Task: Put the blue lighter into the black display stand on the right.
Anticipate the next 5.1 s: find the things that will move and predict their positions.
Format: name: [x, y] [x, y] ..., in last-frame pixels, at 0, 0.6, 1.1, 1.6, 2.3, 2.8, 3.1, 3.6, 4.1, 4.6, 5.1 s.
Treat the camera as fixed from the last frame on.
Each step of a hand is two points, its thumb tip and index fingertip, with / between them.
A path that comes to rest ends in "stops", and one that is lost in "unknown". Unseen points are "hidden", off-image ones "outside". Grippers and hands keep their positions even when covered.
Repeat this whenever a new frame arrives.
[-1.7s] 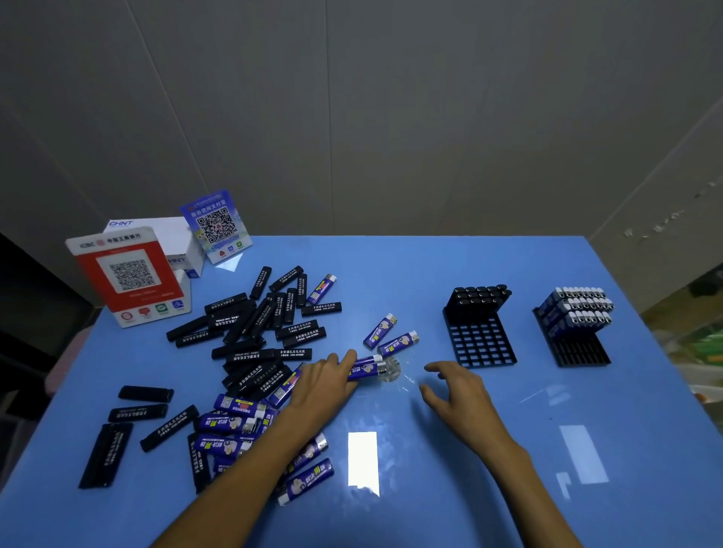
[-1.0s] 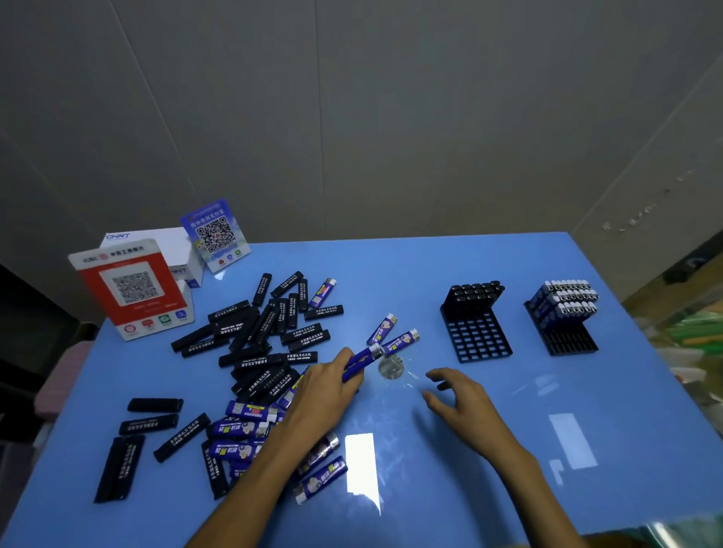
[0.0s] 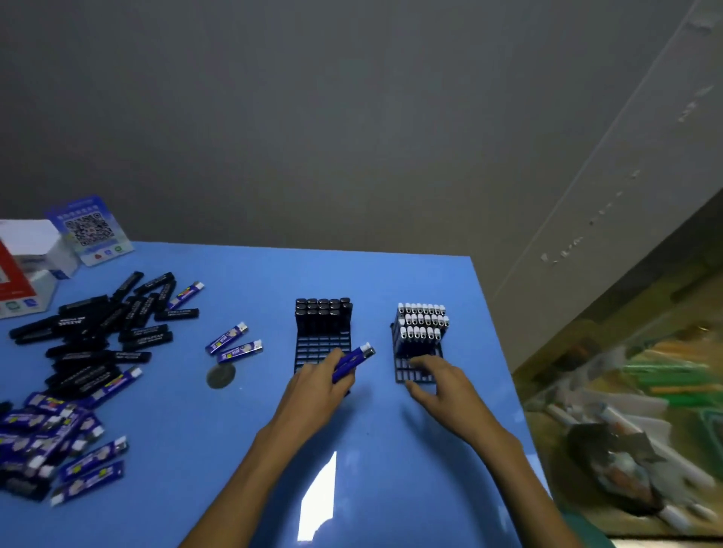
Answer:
blue lighter with white cap: [354, 359] [407, 369] [446, 361] [462, 334] [460, 347] [456, 340] [450, 341] [450, 342] [449, 340] [443, 337] [441, 338]
blue lighter with white cap: hidden hidden hidden [417, 348] [404, 347] [407, 353] [404, 352] [400, 349] stops
left hand: [349, 373]/[344, 375] [403, 384]/[399, 387] [444, 375]/[438, 370] [416, 360]/[412, 371] [404, 359]/[397, 372] [407, 364]/[400, 376] [404, 363]/[397, 376] [399, 360]/[392, 372] stops
right hand: [408, 382]/[408, 360] [447, 378]/[444, 359] [469, 365]/[467, 352] [485, 331]/[482, 327] [463, 347]/[465, 340] [457, 346]/[459, 333] [452, 348]/[452, 338] [444, 347]/[449, 342] [454, 345]/[455, 331] [447, 345]/[446, 330] [442, 346]/[442, 332]

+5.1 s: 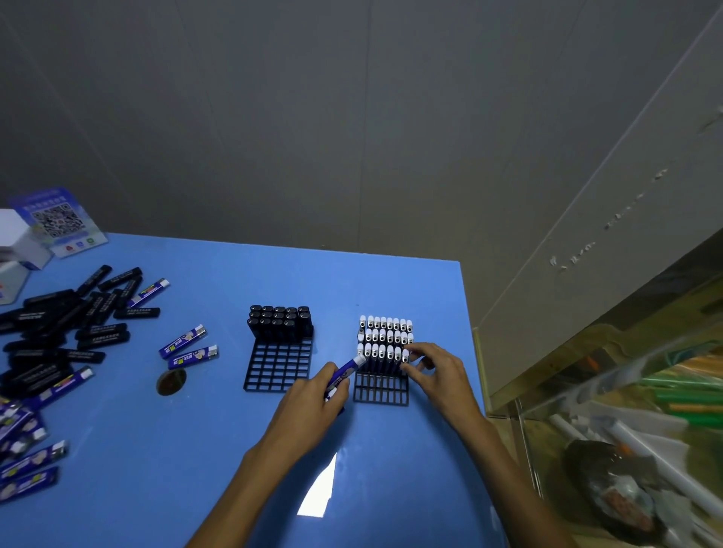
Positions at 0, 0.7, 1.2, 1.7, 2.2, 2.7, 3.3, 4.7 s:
blue lighter with white cap: [349, 368] [367, 373] [380, 368] [427, 369] [419, 366] [421, 408] [410, 415] [420, 362]
left hand: [346, 381]/[336, 394] [365, 384]/[355, 391] [367, 387]/[355, 393] [353, 386]/[346, 402] [349, 383]/[341, 399] [349, 381]/[342, 397] [348, 390]/[341, 406] [347, 384]/[340, 401]
right hand: [402, 367]/[404, 352] [383, 371]/[383, 359] [399, 359]/[398, 361] [429, 368]/[429, 362] [432, 365]/[426, 365] [438, 407]/[413, 390] [420, 419]/[411, 404] [420, 362]/[418, 364]

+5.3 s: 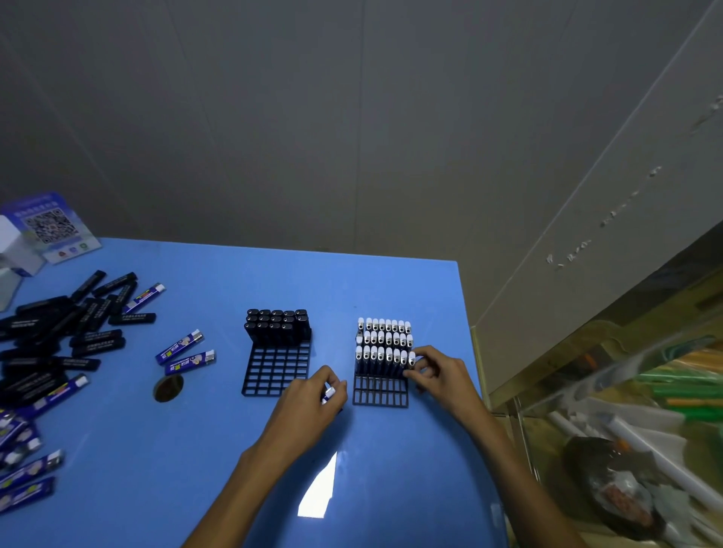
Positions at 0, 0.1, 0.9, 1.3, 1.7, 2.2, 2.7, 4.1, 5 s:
blue lighter with white cap: [329, 393] [328, 393] [328, 394] [328, 395] [328, 394] [334, 396] [348, 405] [368, 379] [367, 372]
left hand: [345, 384]/[337, 399] [345, 384]/[337, 399] [343, 385]/[337, 400] [343, 385]/[335, 401] [343, 385]/[335, 401] [348, 386]/[342, 402] [369, 407]/[353, 404] [322, 401]/[301, 410] [312, 398]/[292, 409]
right hand: [406, 374]/[410, 359] [407, 373]/[410, 358] [407, 370]/[411, 353] [406, 369]/[411, 354] [404, 371]/[410, 356] [405, 370]/[415, 350] [374, 386]/[372, 389] [373, 383]/[371, 375] [371, 380]/[373, 368]

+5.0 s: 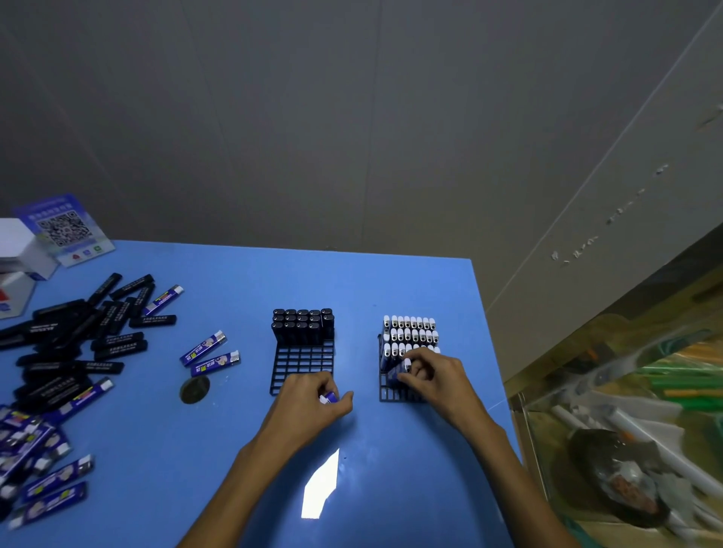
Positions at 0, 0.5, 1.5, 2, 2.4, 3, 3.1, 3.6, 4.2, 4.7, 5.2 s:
blue lighter with white cap: [329, 398] [325, 397] [325, 398] [348, 395] [360, 400] [359, 393] [360, 393] [361, 394] [396, 378] [398, 375] [418, 372]
left hand: [347, 395]/[329, 406] [342, 394]/[325, 406] [345, 396]/[325, 401] [372, 398]/[345, 402] [387, 418]/[366, 389] [378, 408]/[347, 391] [379, 407]/[346, 391] [386, 403]/[339, 390] [354, 385]/[332, 391] [349, 386]/[330, 391] [355, 392]/[339, 398]
right hand: [401, 376]/[403, 364] [389, 375]/[389, 363] [384, 373]/[390, 367] [368, 384]/[367, 391] [357, 396]/[365, 402] [364, 387]/[367, 398] [365, 387]/[368, 398] [370, 384]/[374, 395] [410, 381]/[410, 374] [411, 388]/[403, 383] [416, 372]/[404, 386]

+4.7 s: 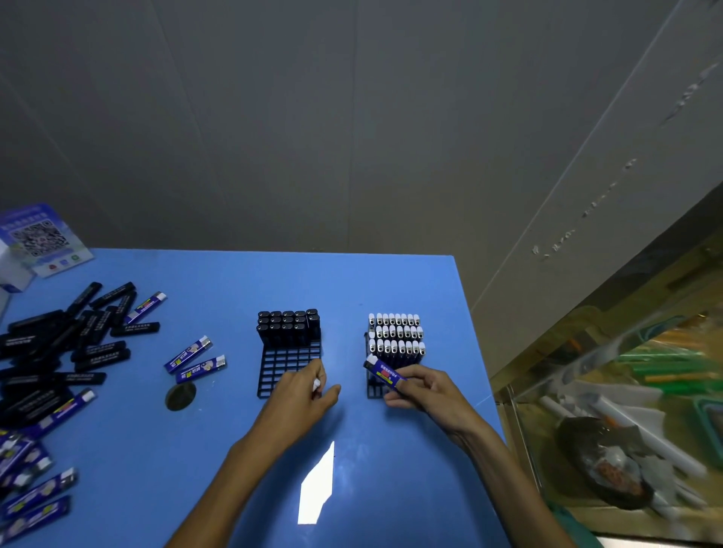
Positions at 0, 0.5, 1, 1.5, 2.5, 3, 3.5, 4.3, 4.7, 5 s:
blue lighter with white cap: [384, 372] [403, 368] [401, 368] [402, 370] [388, 367] [384, 365] stops
blue lighter with white cap: [316, 386] [322, 391] [322, 392] [318, 392] [322, 393] [320, 392] [320, 391] [355, 394] [363, 389] [408, 390]
left hand: [335, 384]/[316, 391] [342, 390]/[325, 396] [340, 391]/[325, 397] [337, 393]/[322, 397] [337, 396]/[327, 400] [336, 395]/[326, 400] [336, 393]/[328, 396] [365, 402]/[358, 398] [363, 403]/[361, 397] [353, 388]/[345, 366]
right hand: [397, 383]/[389, 379] [401, 367]/[390, 381] [396, 374]/[397, 376] [401, 362]/[384, 363] [392, 377]/[389, 365] [385, 378]/[384, 358] [383, 372]/[383, 357] [363, 397]/[357, 386] [380, 388]/[382, 384] [411, 371]/[411, 376]

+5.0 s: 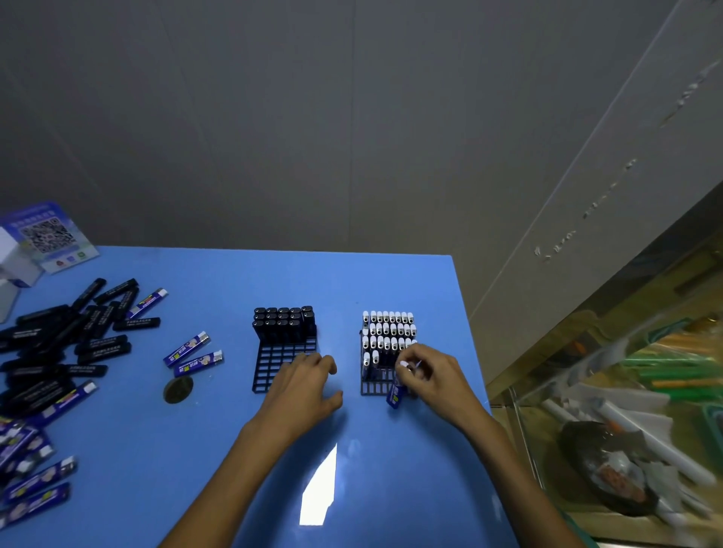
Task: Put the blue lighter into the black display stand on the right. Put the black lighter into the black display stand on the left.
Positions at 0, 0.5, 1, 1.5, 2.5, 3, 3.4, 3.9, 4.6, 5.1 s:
blue lighter with white cap: [398, 386] [393, 366] [384, 362] stops
pair of blue lighters: [193, 356] [193, 356] [193, 356] [193, 356] [193, 356] [193, 356] [193, 356] [186, 362] [149, 392] [48, 381]
left hand: [344, 383]/[337, 362] [339, 375]/[334, 349] [335, 375]/[330, 349] [334, 379]/[329, 352] [223, 420]/[207, 384] [112, 407]/[106, 365] [178, 375]/[175, 339] [175, 375]/[186, 366] [124, 393]/[134, 377] [24, 391]/[38, 375]
right hand: [402, 367]/[402, 372] [394, 365]/[394, 356] [381, 371]/[383, 362] [378, 368]/[382, 361] [293, 397]/[296, 363] [172, 402]/[189, 368] [210, 398]/[231, 368] [224, 384]/[239, 356] [165, 391]/[180, 366] [114, 415]/[131, 391]

